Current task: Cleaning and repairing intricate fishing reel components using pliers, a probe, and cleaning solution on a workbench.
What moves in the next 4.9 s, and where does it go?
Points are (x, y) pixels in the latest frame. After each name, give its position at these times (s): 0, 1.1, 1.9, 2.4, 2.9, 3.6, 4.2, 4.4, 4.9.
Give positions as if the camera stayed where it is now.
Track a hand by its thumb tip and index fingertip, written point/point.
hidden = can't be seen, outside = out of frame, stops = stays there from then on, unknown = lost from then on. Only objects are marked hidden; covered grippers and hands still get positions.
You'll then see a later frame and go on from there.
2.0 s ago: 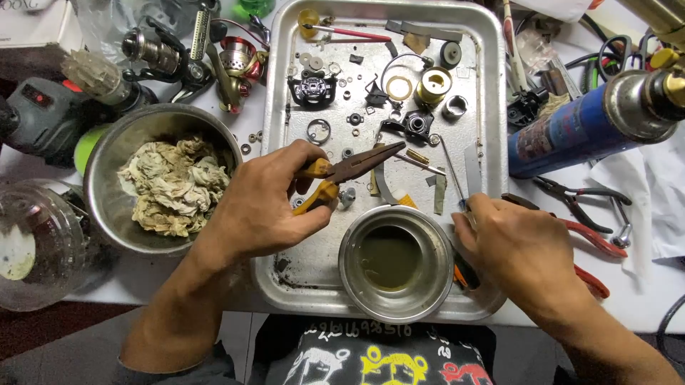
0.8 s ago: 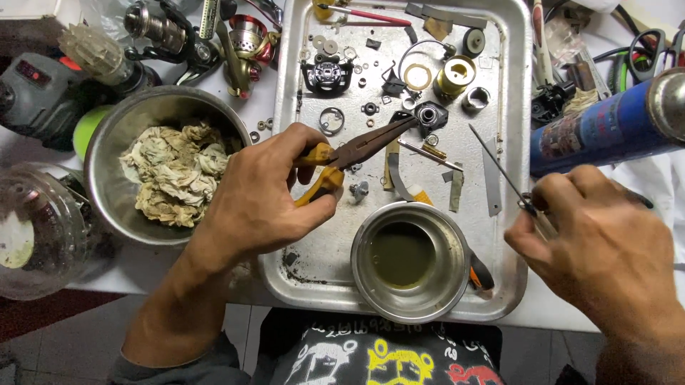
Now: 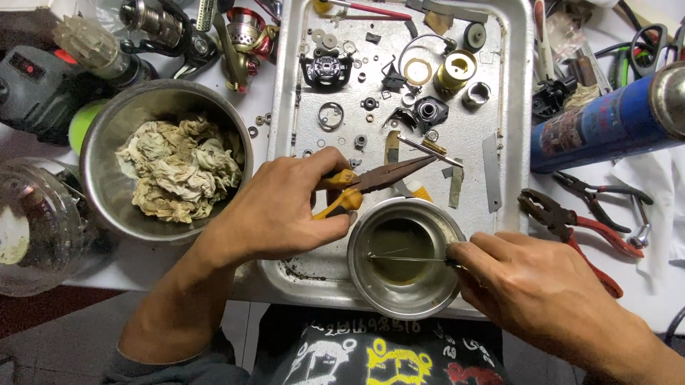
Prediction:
yellow-handled needle-nose pliers: (362, 184) (367, 194) (369, 203) (370, 203) (369, 204) (371, 206) (366, 200) (363, 190) (360, 185)
thin screwdriver with amber handle: (439, 260) (453, 251) (436, 252) (439, 254) (450, 248) (436, 249) (454, 247) (474, 243) (459, 252)
left hand: (351, 220)/(342, 189) (357, 229)/(348, 201) (356, 237)/(349, 207) (355, 237)/(346, 207) (354, 238)/(347, 210) (354, 241)/(345, 212) (348, 235)/(342, 202) (355, 226)/(342, 197) (350, 220)/(335, 189)
right hand: (460, 272)/(466, 267) (472, 266)/(471, 248) (456, 265)/(454, 251) (458, 265)/(453, 252) (463, 260)/(464, 249) (451, 265)/(452, 249) (468, 258)/(470, 247) (490, 255)/(491, 244) (470, 263)/(476, 249)

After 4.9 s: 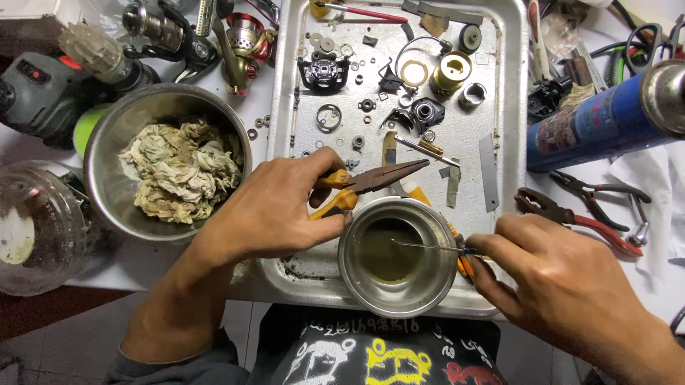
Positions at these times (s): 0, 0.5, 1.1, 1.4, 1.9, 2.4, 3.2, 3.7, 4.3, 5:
yellow-handled needle-nose pliers: (356, 184) (352, 171) (349, 157) (348, 148) (336, 127) (555, 232) (627, 194) (657, 191) stops
thin screwdriver with amber handle: (455, 249) (494, 235) (500, 210) (483, 211) (469, 192) stops
left hand: (348, 219)/(333, 189) (342, 206)/(329, 176) (343, 192)/(333, 146) (338, 178)/(326, 138) (346, 166)/(324, 126) (543, 286)/(541, 206) (384, 228)/(373, 211) (366, 207)/(356, 197) (371, 218)/(372, 187) (371, 203)/(369, 177)
right hand: (467, 260)/(473, 247) (506, 248)/(504, 229) (502, 226)/(525, 226) (478, 221)/(505, 232) (486, 194)/(510, 205) (474, 284)/(509, 181) (603, 223)/(656, 211) (528, 230)/(541, 217) (476, 227)/(492, 221) (584, 246)/(629, 230)

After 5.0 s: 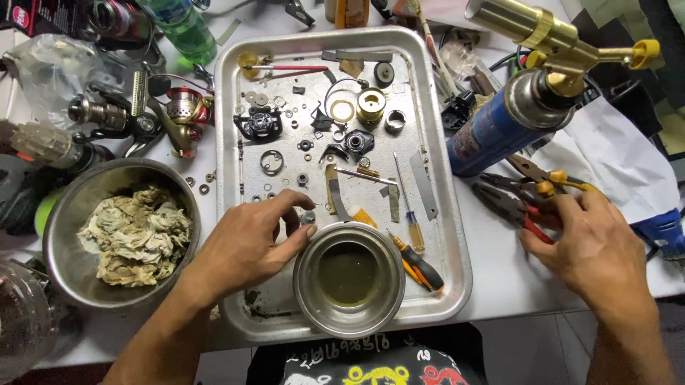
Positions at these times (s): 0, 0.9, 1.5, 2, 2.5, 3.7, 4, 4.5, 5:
blue gas canister with brass torch: (514, 115) outside outside outside outside stops
black plastic reel housing: (456, 112) (456, 112) (456, 112) (456, 112) (456, 112) (470, 129) (474, 133) (483, 119) (476, 129)
crumpled stained tissue wad: (483, 107) (483, 107) (483, 107) (483, 107) hidden hidden (504, 117) (511, 112) (510, 129)
left hand: (313, 233)/(310, 210) (304, 228)/(302, 205) (310, 232)/(307, 209) (310, 228)/(309, 211) (315, 226)/(314, 209) (306, 222)/(302, 204) (307, 222)/(304, 207) (312, 235)/(306, 218) (307, 241)/(308, 223)
right hand: (524, 236)/(559, 213) (607, 61)/(674, 15) outside outside (455, 146)/(450, 93) (486, 147)/(440, 122) (466, 163)/(471, 124) (482, 133)/(484, 104) (449, 179)/(453, 152)

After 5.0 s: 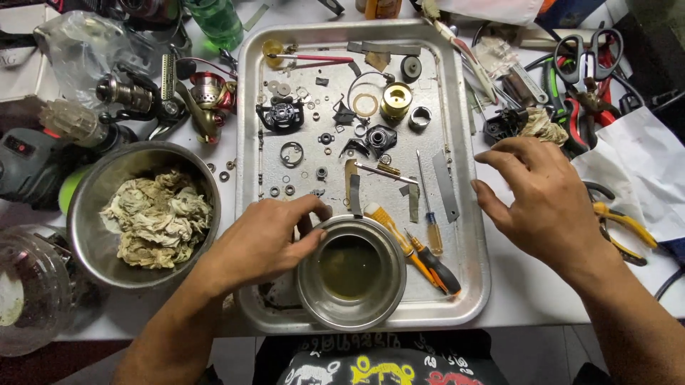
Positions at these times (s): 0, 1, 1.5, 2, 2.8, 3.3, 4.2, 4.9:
white tissue sheet: (640, 166) (640, 166) (640, 166) (648, 183) outside (678, 102) (568, 129) (578, 111)
black-handled scissors: (588, 59) (588, 59) (588, 59) (588, 59) (588, 59) (588, 59) (529, 78) (551, 79)
worn white and pink toothbrush: (462, 48) (458, 39) (497, 42) (484, 75) stops
left hand: (326, 237)/(328, 219) (332, 227)/(322, 215) (330, 224)/(322, 210) (331, 228)/(324, 213) (328, 229)/(321, 209) (330, 228)/(321, 209) (330, 225)/(322, 208) (315, 226)/(307, 204)
right hand: (475, 183)/(482, 155) (471, 66)/(474, 45) (490, 73)/(499, 44) (577, 133)/(612, 93) outside outside (517, 136)/(550, 104) (530, 142)/(577, 64)

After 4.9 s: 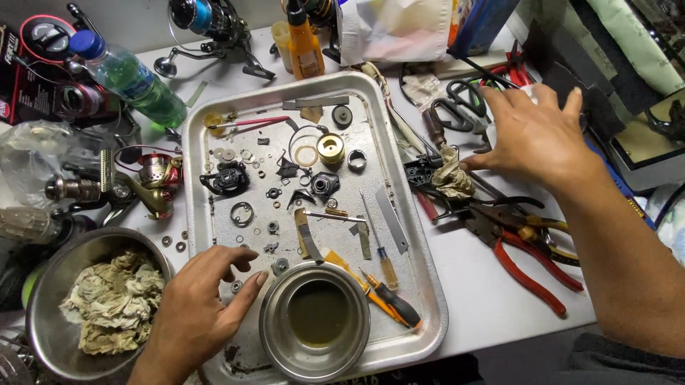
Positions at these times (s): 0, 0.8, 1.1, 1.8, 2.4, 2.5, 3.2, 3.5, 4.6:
white tissue sheet: (508, 123) (525, 135) stops
long wooden-handled paintbrush: hidden hidden (397, 177) (400, 184) (414, 158) (416, 155) (499, 152) (465, 201) (392, 269)
worn white and pink toothbrush: (396, 115) (402, 91) (423, 88) (397, 113) stops
left hand: (263, 282)/(255, 260) (425, 249)/(426, 241) (422, 254)/(417, 247) (422, 254)/(412, 246) (424, 239)/(419, 237) (427, 238)/(418, 235) (331, 258)/(320, 233) (295, 277)/(287, 251) outside/(296, 333)
right hand: (459, 163)/(484, 88) (405, 132)/(420, 113) (419, 122)/(439, 104) (386, 134)/(403, 137) (395, 118)/(410, 125) (400, 115)/(412, 122) (463, 117)/(453, 105) (508, 137)/(493, 145) (328, 293)/(325, 287)

